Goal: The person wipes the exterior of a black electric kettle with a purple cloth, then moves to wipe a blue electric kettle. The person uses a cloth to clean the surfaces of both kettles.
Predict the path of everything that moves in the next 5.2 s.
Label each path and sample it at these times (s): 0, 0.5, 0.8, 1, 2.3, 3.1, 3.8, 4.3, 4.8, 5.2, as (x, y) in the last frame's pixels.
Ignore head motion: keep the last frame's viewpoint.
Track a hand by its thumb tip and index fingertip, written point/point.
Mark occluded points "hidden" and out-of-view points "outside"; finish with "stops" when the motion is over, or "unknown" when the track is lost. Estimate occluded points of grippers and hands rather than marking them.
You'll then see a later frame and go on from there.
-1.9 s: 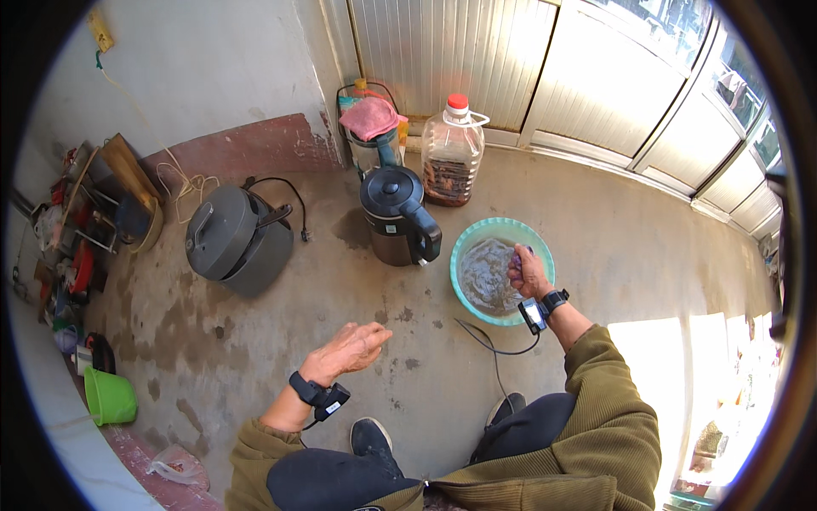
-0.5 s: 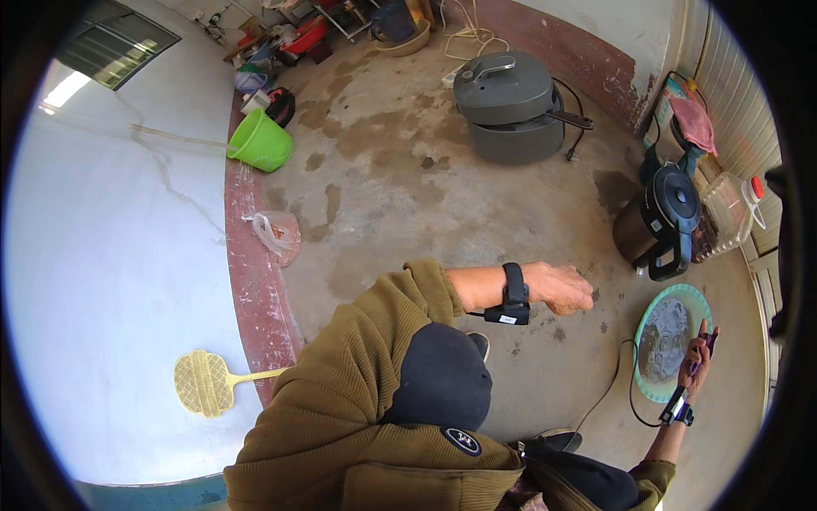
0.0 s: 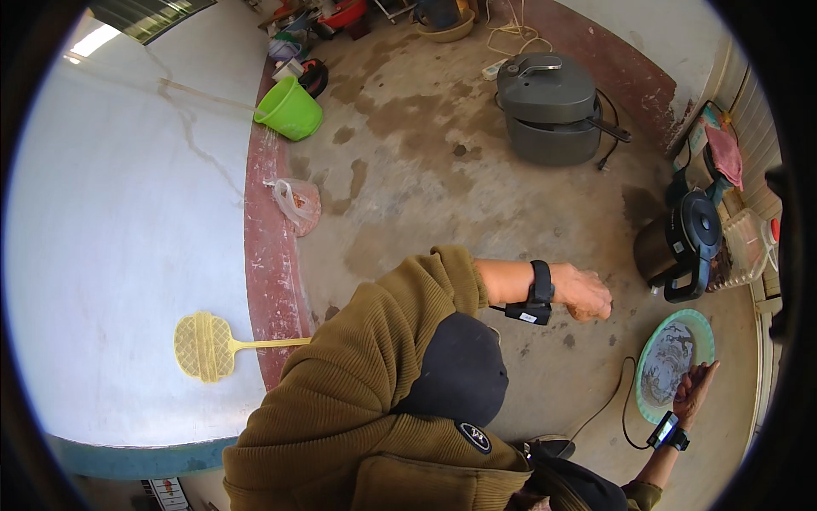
teal plastic basin: (674, 365) (674, 365) (674, 365) (674, 365) (670, 365) (663, 365) (661, 383) (623, 411) (630, 384) (642, 342)
purple cloth: (689, 381) hidden hidden hidden (677, 427) (653, 439) (638, 450) (605, 479) (636, 460) (658, 422)
left hand: (583, 313)/(586, 310) (585, 315)/(587, 312) (585, 316)/(586, 313) (584, 316)/(589, 313) (581, 323)/(606, 332) (579, 327)/(603, 329) (550, 284)/(559, 280) (430, 333)/(435, 328) (369, 423)/(374, 418) (393, 460)/(400, 450)
right hand: (717, 361)/(704, 369) (706, 358)/(695, 376) (703, 356)/(693, 374) (703, 356)/(694, 372) (689, 401)/(679, 420) (667, 415)/(661, 415) (654, 429)/(650, 429) (622, 456)/(611, 457) (646, 430)/(633, 432) (667, 388)/(654, 391)

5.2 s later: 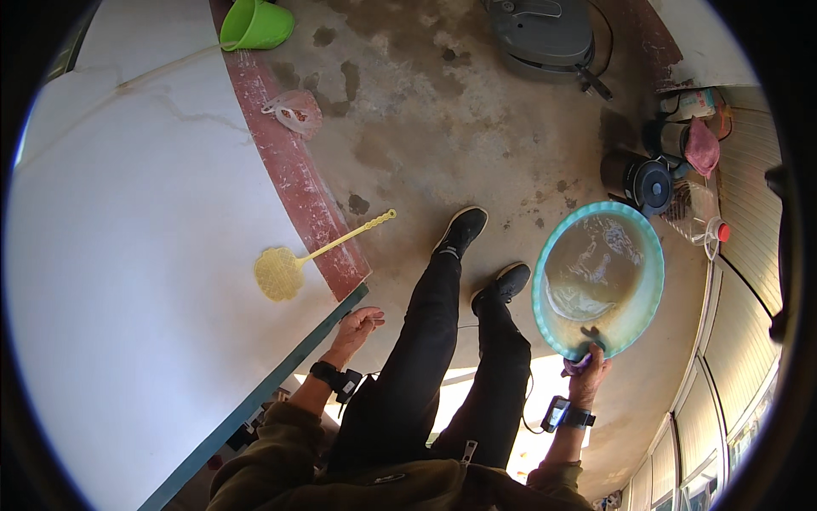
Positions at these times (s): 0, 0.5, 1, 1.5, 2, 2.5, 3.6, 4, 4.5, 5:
teal plastic basin: (597, 281) (567, 258) (522, 80) outside outside outside outside outside outside outside
purple cloth: (576, 365) (564, 353) (541, 232) (479, 79) (454, 42) outside outside outside outside outside
left hand: (373, 319)/(380, 310) (371, 315)/(379, 307) (333, 247)/(344, 243) (281, 124)/(291, 111) (264, 22)/(279, 14) outside outside outside outside outside
right hand: (597, 343)/(594, 332) (583, 331)/(579, 322) (564, 184)/(558, 182) (488, 50)/(488, 60) (456, 25)/(467, 25) outside outside outside outside outside

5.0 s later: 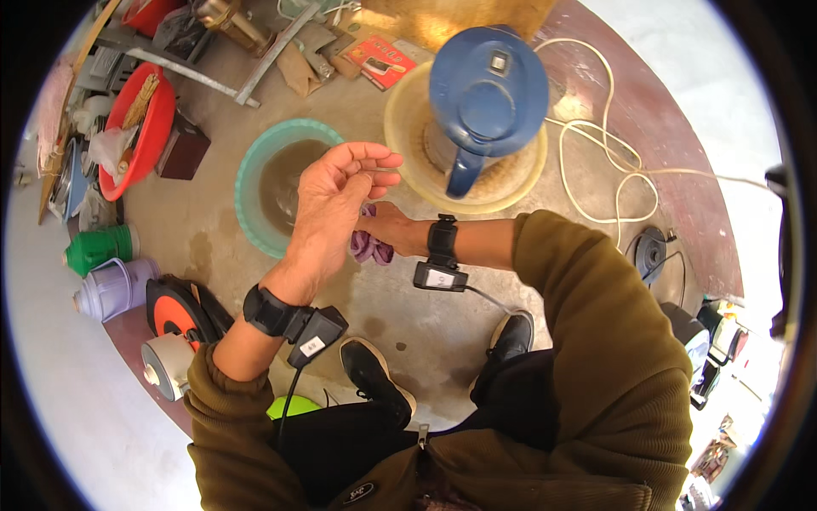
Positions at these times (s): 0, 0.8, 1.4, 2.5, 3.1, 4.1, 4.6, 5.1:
purple cloth: (370, 243) (460, 260) (524, 147) (503, 152) (504, 149) (457, 168) (507, 150) (532, 81)
blue electric kettle: (484, 102) (484, 102) (484, 102) (468, 100) (463, 93) (465, 98) (461, 93) (468, 102)
left hand: (370, 174)/(387, 151) (434, 191)/(440, 171) (361, 86)/(375, 71) (443, 190)/(441, 162) (450, 174)/(448, 168) (450, 173)/(444, 171) (442, 175)/(442, 176) (445, 176)/(442, 179)
right hand: (349, 222)/(358, 234) (467, 239)/(444, 238) (536, 144)/(544, 130) (497, 154)/(518, 135) (489, 172)/(524, 136) (458, 170)/(468, 155) (495, 160)/(527, 131) (532, 97)/(535, 67)

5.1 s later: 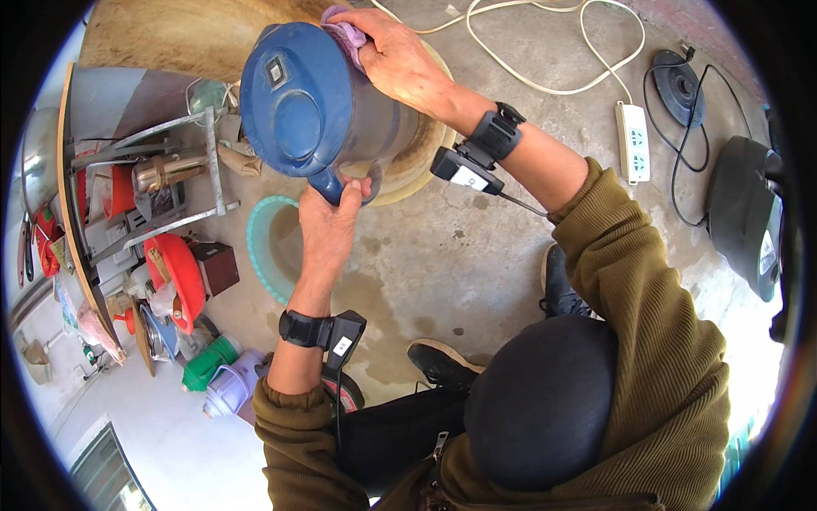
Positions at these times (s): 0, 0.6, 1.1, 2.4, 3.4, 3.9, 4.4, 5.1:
purple cloth: (345, 33) (362, 137) (369, 104) (314, 49) (333, 44) (408, 54) (280, 171) (361, 30)
blue electric kettle: (319, 105) (309, 106) (306, 106) (299, 106) (292, 112) (295, 113) (293, 106) (296, 113)
left hand: (353, 182)/(356, 185) (353, 177)/(356, 171) (353, 182)/(354, 182) (368, 179)/(361, 181) (370, 173)/(361, 174) (371, 167)/(374, 165) (377, 167)/(377, 155) (375, 161)/(378, 162)
right hand: (362, 43)/(332, 21) (363, 150)/(358, 125) (374, 117)/(362, 87) (322, 50)/(292, 53) (346, 37)/(316, 41) (377, 29)/(363, 11) (283, 154)/(257, 161) outside

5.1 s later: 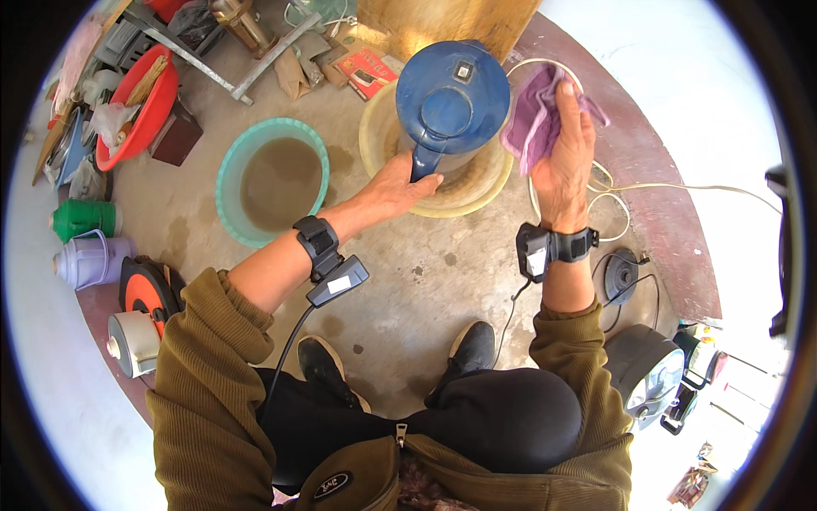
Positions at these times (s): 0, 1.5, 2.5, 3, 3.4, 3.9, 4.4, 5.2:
purple cloth: (543, 118) (408, 101) (413, 102) (421, 98) (470, 87) (509, 111) (447, 126) (442, 115)
blue electric kettle: (451, 103) (454, 100) (455, 102) (452, 103) (447, 104) (448, 105) (439, 109) (433, 114)
left hand: (445, 176)/(434, 177) (444, 135)/(441, 155) (449, 129)/(444, 157) (458, 131)/(444, 174) (460, 133)/(446, 166) (465, 135)/(445, 168) (462, 140)/(446, 164) (466, 145)/(447, 162)
right hand: (565, 86)/(552, 72) (416, 91)/(397, 77) (401, 83)/(411, 79) (417, 96)/(403, 79) (459, 68)/(443, 49) (499, 75)/(484, 64) (422, 129)/(415, 111) (408, 105)/(413, 89)

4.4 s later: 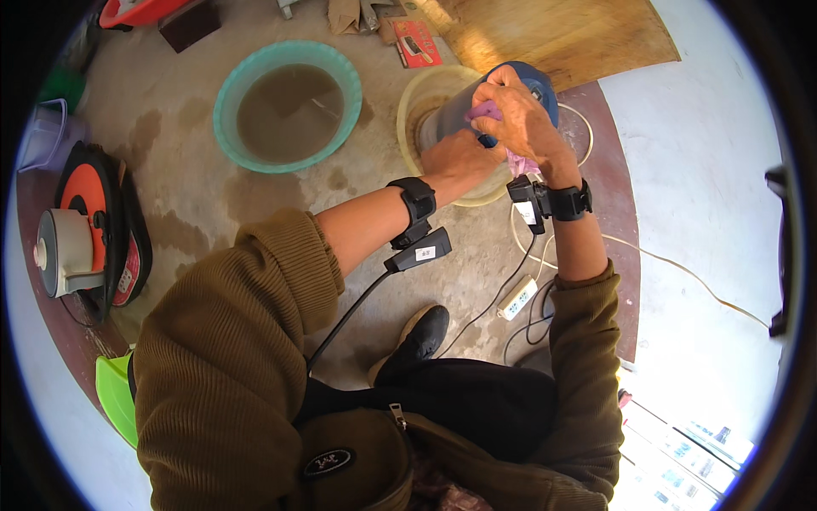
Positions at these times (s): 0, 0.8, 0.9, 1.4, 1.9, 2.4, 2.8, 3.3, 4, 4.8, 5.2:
purple cloth: (500, 132) (497, 120) (502, 123) (538, 157) (505, 154) (506, 149) (502, 142) (502, 143) (502, 143) (505, 148) (501, 150)
left hand: (504, 147)/(471, 158) (505, 152)/(473, 157) (505, 150)/(472, 156) (508, 159)/(473, 162) (498, 165)/(473, 164) stops
right hand: (478, 123)/(478, 106) (474, 97)/(482, 86) (478, 99)/(487, 88) (524, 128)/(525, 125) (483, 125)/(498, 121) (483, 116)/(494, 110) (484, 105)/(499, 100) (483, 108)/(495, 99) (485, 107)/(495, 91) (487, 110)/(498, 94) (479, 113)/(491, 100)

